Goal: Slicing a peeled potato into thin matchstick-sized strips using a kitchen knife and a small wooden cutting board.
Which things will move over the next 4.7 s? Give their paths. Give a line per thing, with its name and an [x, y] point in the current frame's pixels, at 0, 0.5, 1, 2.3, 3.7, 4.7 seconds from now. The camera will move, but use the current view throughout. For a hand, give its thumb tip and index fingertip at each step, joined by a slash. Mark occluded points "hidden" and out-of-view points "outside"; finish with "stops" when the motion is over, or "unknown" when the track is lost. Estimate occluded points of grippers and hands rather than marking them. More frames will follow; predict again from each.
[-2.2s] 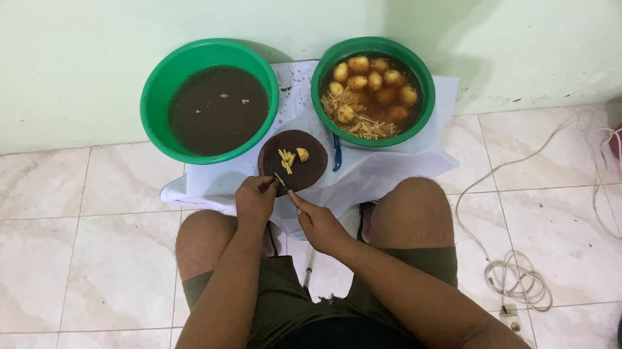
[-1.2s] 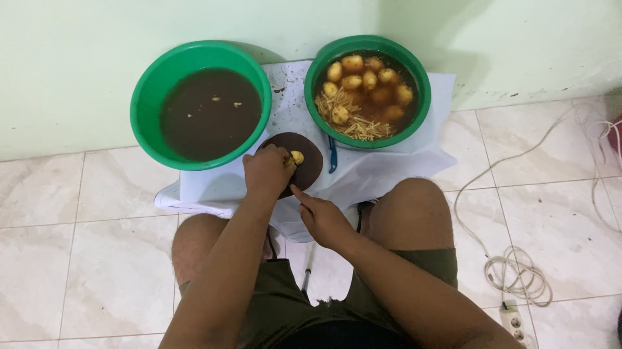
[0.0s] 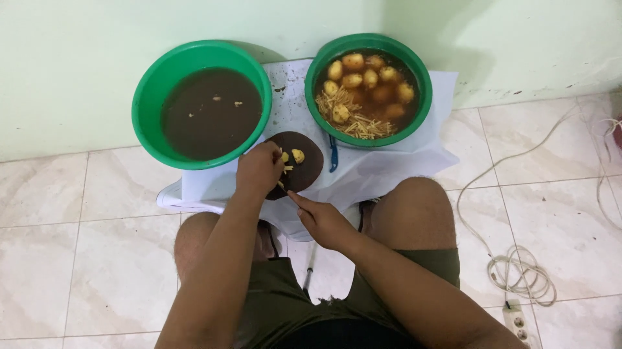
left hand: [278, 160]/[277, 155] [262, 183]/[267, 177] [264, 189]/[259, 181] [274, 182]/[268, 175] stops

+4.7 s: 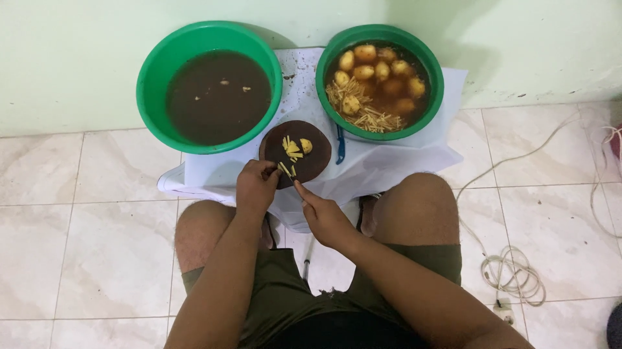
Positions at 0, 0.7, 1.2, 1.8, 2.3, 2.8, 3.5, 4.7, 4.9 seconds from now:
thin potato slice: hidden hidden hidden [290, 144] [285, 156] [280, 168] stops
left hand: [277, 171]/[273, 167] [276, 171]/[273, 167] [279, 147]/[280, 145] [287, 138]/[289, 132] [275, 171]/[275, 159] [275, 171]/[273, 165] stops

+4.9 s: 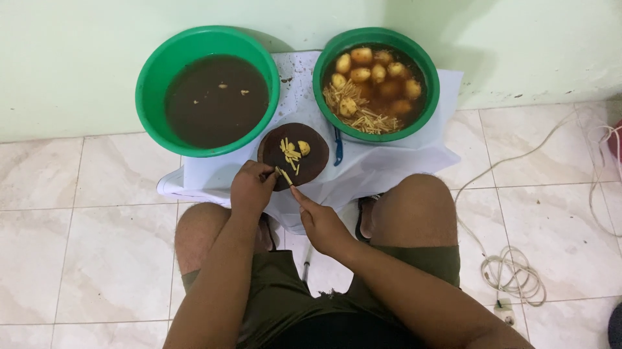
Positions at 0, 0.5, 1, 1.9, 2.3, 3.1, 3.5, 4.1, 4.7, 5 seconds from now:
kitchen knife: [290, 183] [288, 185] [285, 177] [288, 176] [296, 171] [298, 175] [300, 179] [294, 179] stops
thin potato slice: hidden hidden hidden hidden hidden hidden [271, 159] [275, 165] [278, 171] [280, 171]
left hand: [273, 173]/[270, 171] [273, 173]/[271, 172] [271, 173]/[270, 171] [274, 170]/[272, 168] [277, 148]/[277, 146] [295, 148]/[292, 145] [272, 160]/[270, 155] [277, 175]/[270, 171] stops
right hand: [307, 212]/[295, 190] [305, 211]/[293, 190] [301, 205]/[289, 183] [304, 199]/[291, 180] [308, 192]/[299, 173] [311, 197]/[300, 176] [314, 198]/[302, 180] [312, 203]/[299, 182] stops

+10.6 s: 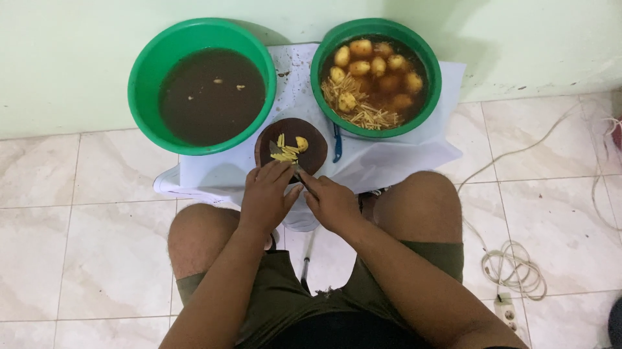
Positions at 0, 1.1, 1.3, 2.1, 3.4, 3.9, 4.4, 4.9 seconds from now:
kitchen knife: [296, 174] [302, 182] [313, 174] [298, 174] [296, 178] [294, 182] [293, 175] [294, 181]
peeled potato chunk: [301, 143] [293, 135] [266, 146] [280, 167] stops
left hand: [302, 185]/[292, 170] [290, 130]/[289, 129] [257, 145]/[259, 145] [283, 169]/[278, 159] [280, 170]/[274, 163] stops
right hand: [308, 190]/[301, 172] [314, 192]/[303, 177] [324, 182]/[312, 171] [317, 205]/[303, 177] [311, 211]/[301, 184] [311, 212]/[299, 184] [308, 205]/[297, 179] [311, 213]/[299, 186]

